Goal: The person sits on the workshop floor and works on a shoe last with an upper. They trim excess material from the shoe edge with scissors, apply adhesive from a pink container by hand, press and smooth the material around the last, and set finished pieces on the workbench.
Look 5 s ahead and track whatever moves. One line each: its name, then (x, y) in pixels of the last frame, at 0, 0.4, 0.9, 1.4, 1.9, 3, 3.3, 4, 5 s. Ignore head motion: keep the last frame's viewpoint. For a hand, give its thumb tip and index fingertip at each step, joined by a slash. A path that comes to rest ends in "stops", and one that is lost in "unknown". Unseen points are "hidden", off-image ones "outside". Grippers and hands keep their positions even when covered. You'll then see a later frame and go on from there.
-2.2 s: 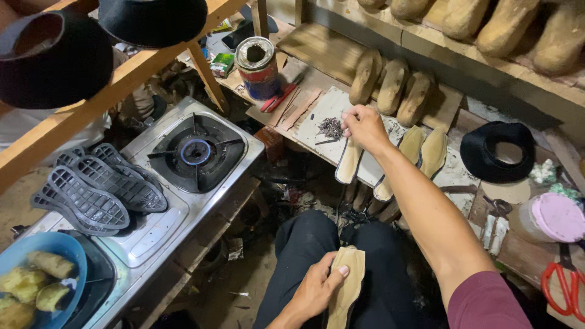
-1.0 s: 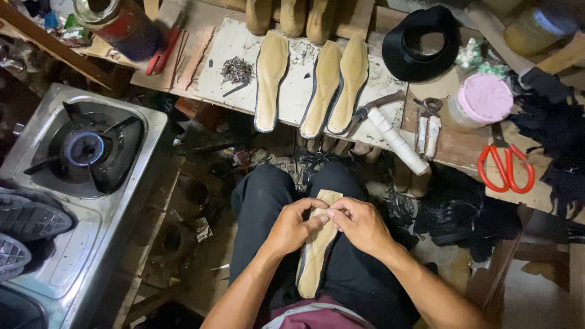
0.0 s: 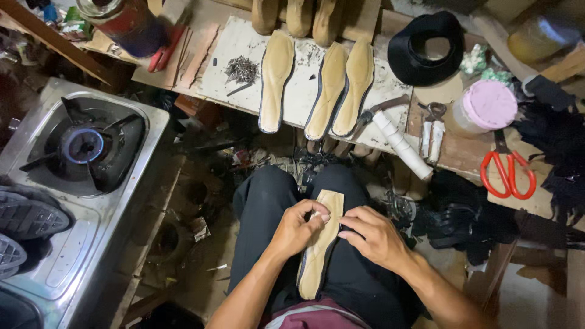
wooden shoe last with tan insole: (319, 247) (320, 249) (318, 248) (318, 248) (321, 247) (320, 249) (319, 249) (325, 241) (290, 260)
hammer with white wrapped handle: (398, 141) (398, 141) (398, 141) (398, 141) (398, 141) (363, 246) (381, 258) (389, 177) (399, 154)
left hand: (324, 217)/(325, 215) (327, 217)/(327, 213) (328, 215)/(326, 214) (326, 218)/(329, 213) (325, 216)/(326, 213) (324, 216)/(327, 214) (330, 223)/(325, 209) (342, 244)/(322, 201) (280, 224)/(286, 211)
right hand: (343, 235)/(342, 221) (346, 230)/(343, 224) (337, 213)/(334, 210) (332, 214)/(334, 208) (373, 170)/(380, 160) (362, 262)/(364, 245) (372, 271)/(374, 258) (392, 195)/(395, 170) (504, 183)/(520, 157)

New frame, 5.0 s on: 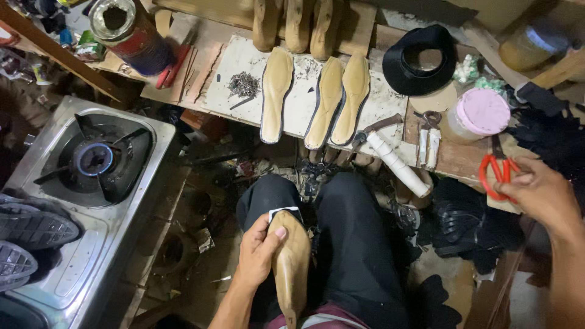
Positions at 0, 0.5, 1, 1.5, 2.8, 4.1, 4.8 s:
wooden shoe last with tan insole: (291, 265) (291, 268) (296, 281) (301, 288) (324, 291) (259, 218) (240, 243)
red-handled scissors: (500, 164) (393, 256) (334, 275) (342, 276) (365, 266) (355, 255) (352, 277)
left hand: (281, 230)/(286, 217) (270, 225)/(276, 212) (276, 242)/(284, 224) (282, 250)/(291, 234) (314, 257)/(323, 243) (304, 239)/(304, 222) (300, 268)/(300, 246)
right hand: (500, 187)/(515, 161) (377, 280)/(381, 272) (329, 294)/(333, 265) (342, 290)/(347, 280) (358, 281)/(361, 257) (338, 268)/(346, 257) (346, 288)/(352, 273)

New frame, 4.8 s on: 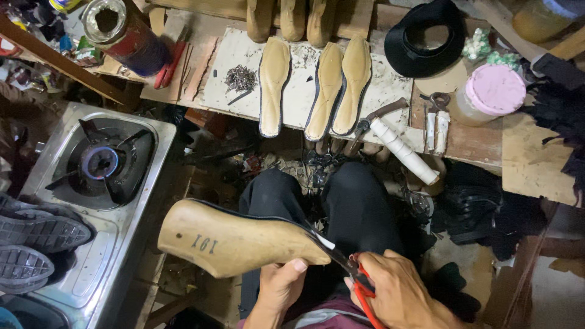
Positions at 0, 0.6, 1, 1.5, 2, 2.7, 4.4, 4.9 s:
wooden shoe last with tan insole: (240, 240) (235, 242) (244, 232) (239, 236) (262, 243) (323, 269) (217, 18) (224, 1)
red-handled scissors: (355, 272) (362, 268) (346, 266) (345, 275) (352, 268) (453, 210) (522, 159) (522, 159)
left hand: (302, 264)/(302, 242) (298, 271)/(295, 246) (299, 257)/(297, 234) (292, 263)/(293, 240) (318, 277)/(318, 251) (300, 297)/(310, 266) outside outside
right hand: (350, 283)/(356, 267) (353, 287)/(360, 272) (333, 278)/(345, 262) (336, 287)/(348, 267) (335, 284)/(347, 257) (439, 226)/(457, 228) unknown

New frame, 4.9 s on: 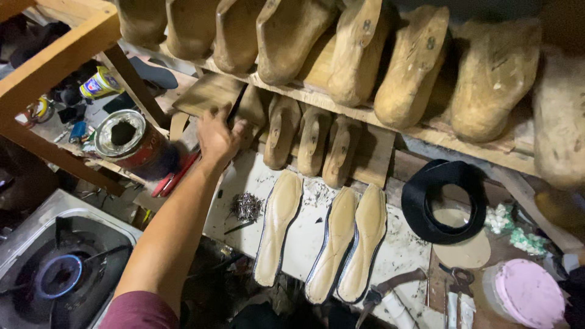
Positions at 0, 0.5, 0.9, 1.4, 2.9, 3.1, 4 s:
wooden shoe last: (281, 131) (267, 127) outside outside outside outside outside
tan insole with dark edge: (278, 225) (278, 225) (278, 225) (276, 224) outside outside outside
left hand: (249, 111)/(230, 91) (258, 142)/(245, 121) outside outside outside outside outside

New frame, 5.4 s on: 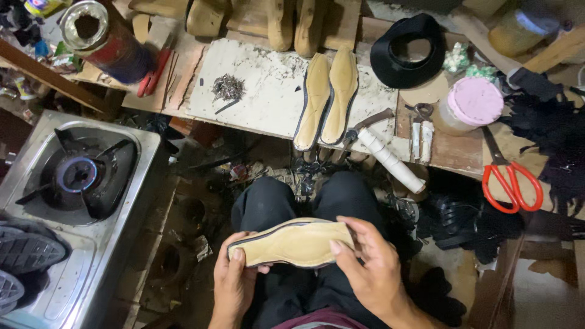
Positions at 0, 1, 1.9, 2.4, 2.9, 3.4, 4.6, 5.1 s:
wooden shoe last: (294, 222) (292, 239) (299, 246) (279, 239) (280, 239) (284, 238) (284, 242) hidden
tan insole with dark edge: (292, 245) (304, 225) (299, 230) (284, 225) (284, 224) (287, 223) (286, 227) (294, 225)
left hand: (237, 249)/(245, 234) (267, 223)/(266, 211) (258, 227)/(255, 216) (247, 224)/(244, 214) (246, 222)/(243, 211) (249, 219)/(246, 209) (250, 221)/(247, 211) (250, 224)/(249, 214)
right hand: (336, 247)/(340, 222) (310, 243)/(312, 221) (264, 156)/(267, 148) (202, 99)/(202, 93) (202, 83)/(208, 83) (222, 111)/(228, 117) (233, 192)/(239, 192) (231, 228)/(238, 224)

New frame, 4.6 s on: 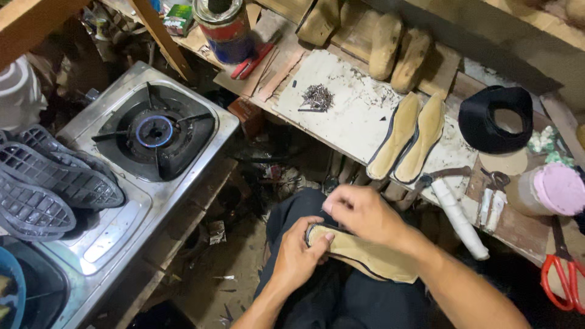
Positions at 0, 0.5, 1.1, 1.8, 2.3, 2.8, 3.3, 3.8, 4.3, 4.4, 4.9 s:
hammer with white wrapped handle: (456, 214) (456, 214) (456, 214) (456, 214) (456, 214) (456, 208) (391, 287) (388, 290) (468, 216) (477, 211) (498, 230)
wooden shoe last: (358, 269) hidden hidden hidden hidden (376, 274) (358, 264) (354, 263) (368, 276) (370, 277) (392, 234)
tan insole with dark edge: (364, 254) (373, 255) (368, 252) (368, 249) (383, 252) (377, 256) (377, 252) (376, 254) (374, 260) (375, 260) (383, 258)
left hand: (329, 236)/(324, 224) (328, 239)/(325, 227) (329, 238)/(322, 225) (319, 238)/(318, 220) (333, 245)/(333, 224) (343, 237)/(333, 223) (336, 241)/(331, 223) (330, 244)/(329, 223) (337, 242)/(329, 226) (337, 244)/(331, 228) (327, 271)/(322, 253)
right hand: (329, 204)/(330, 205) (322, 239)/(327, 237) (320, 238)/(326, 236) (316, 239)/(323, 237) (336, 245)/(334, 231) (455, 219)/(468, 199) (387, 298)/(387, 277) (369, 292)/(369, 271) (458, 229)/(473, 208) (470, 224)/(482, 203) (455, 279)/(467, 249)

